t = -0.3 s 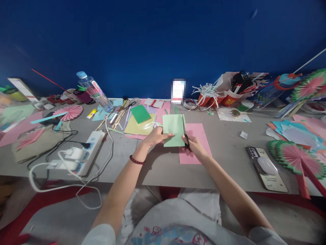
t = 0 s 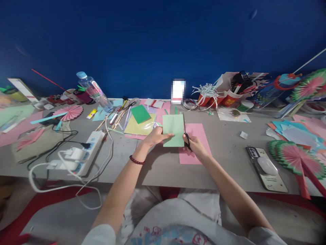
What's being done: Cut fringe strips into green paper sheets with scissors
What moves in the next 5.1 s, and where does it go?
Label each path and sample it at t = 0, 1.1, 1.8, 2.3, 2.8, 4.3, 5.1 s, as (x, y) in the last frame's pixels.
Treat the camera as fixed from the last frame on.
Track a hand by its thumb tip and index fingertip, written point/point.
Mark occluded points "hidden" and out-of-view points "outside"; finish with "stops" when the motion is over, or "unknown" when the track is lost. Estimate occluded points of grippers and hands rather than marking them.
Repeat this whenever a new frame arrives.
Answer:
black-handled scissors: (186, 136) (191, 133) (192, 132) (192, 131) (192, 131) (195, 130) (178, 140)
light green paper sheet: (173, 130) (141, 115) (143, 119) stops
light green paper strip: hidden (178, 127) (178, 127) (178, 127) (178, 127) (184, 134) (168, 118)
left hand: (174, 136)/(165, 137) (137, 118)/(137, 116) (150, 119)/(152, 115) (173, 137)/(173, 136) (170, 132)/(172, 134) (187, 140)/(183, 142) (173, 128)/(167, 123)
right hand: (182, 134)/(185, 144) (188, 131)/(187, 140) (187, 131)/(186, 140) (186, 131)/(186, 139) (186, 131)/(186, 138) (186, 133)/(187, 135) (174, 143)/(175, 149)

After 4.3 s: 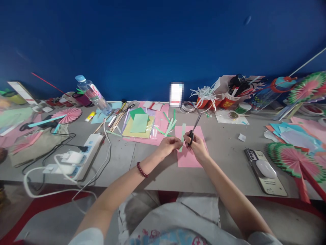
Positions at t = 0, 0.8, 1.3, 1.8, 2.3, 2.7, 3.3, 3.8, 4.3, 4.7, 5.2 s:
black-handled scissors: (193, 133) (176, 143) stops
light green paper strip: (182, 137) (166, 121) (166, 122) (166, 123) (167, 123) (166, 123) (166, 123) (166, 124) (166, 125) stops
left hand: (185, 143)/(181, 145) (171, 131)/(165, 126) (170, 131)/(165, 124) (170, 132)/(165, 125) (170, 132)/(164, 125) (169, 132)/(165, 125) (170, 131)/(164, 125) (170, 131)/(164, 125) (170, 131)/(164, 125) (166, 127)/(164, 129) (166, 130)/(166, 133)
right hand: (184, 136)/(185, 138) (172, 146)/(173, 152) (172, 147)/(174, 153) (172, 146)/(174, 152) (171, 146)/(174, 152) (172, 146)/(175, 153) (172, 146)/(175, 153) stops

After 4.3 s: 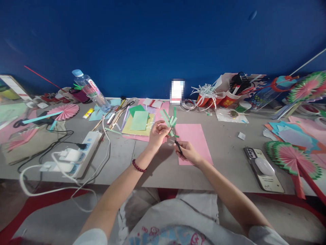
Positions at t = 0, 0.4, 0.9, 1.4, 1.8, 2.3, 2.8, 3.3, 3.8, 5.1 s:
light green paper strip: (167, 122) (167, 124) (167, 125) (169, 125) (169, 126) (169, 126) (167, 127) (167, 127) (168, 128) (169, 129)
left hand: (171, 128)/(165, 123) (167, 125)/(165, 127) (167, 127)/(167, 130) stops

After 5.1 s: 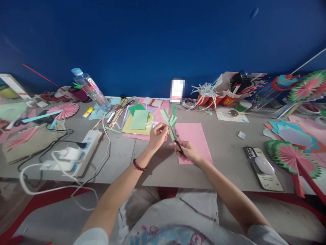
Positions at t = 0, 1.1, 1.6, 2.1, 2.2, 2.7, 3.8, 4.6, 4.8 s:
black-handled scissors: (176, 142) (177, 142) (177, 142) (177, 143) (177, 143) (177, 143) (177, 143) (181, 135) (184, 134)
light green paper strip: (169, 128) (170, 130) (170, 131) (171, 131) (171, 131) (169, 132) (171, 132) (169, 135) (166, 135)
right hand: (173, 145)/(177, 151) (172, 145)/(177, 152) (172, 145)/(177, 152) (173, 145)/(177, 151) (173, 144)/(177, 151) (172, 144)/(177, 152) (173, 144)/(177, 153) (182, 135)/(177, 146) (184, 133)/(179, 143)

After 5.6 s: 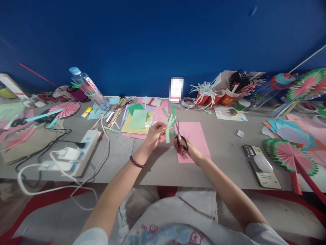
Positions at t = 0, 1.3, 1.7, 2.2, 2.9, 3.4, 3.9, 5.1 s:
black-handled scissors: (179, 135) (177, 143) stops
left hand: (168, 125)/(165, 128) (167, 126)/(162, 118) (168, 126)/(162, 120) (168, 126)/(161, 125) (169, 125)/(166, 125) (167, 128)/(166, 123) (168, 129)/(165, 123) (169, 128)/(163, 126)
right hand: (178, 137)/(175, 146) (172, 143)/(174, 151) stops

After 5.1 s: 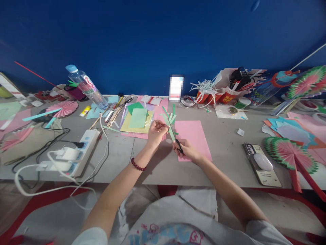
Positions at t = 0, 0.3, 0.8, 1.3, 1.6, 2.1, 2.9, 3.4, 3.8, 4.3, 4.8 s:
left hand: (169, 127)/(162, 125) (169, 127)/(163, 125) (170, 127)/(164, 125) (170, 126)/(164, 126) (169, 128)/(164, 125) (170, 127)/(164, 125) (166, 123)/(163, 123) (167, 124)/(166, 129) (169, 125)/(168, 129) (168, 125)/(167, 129) (166, 123)/(165, 128)

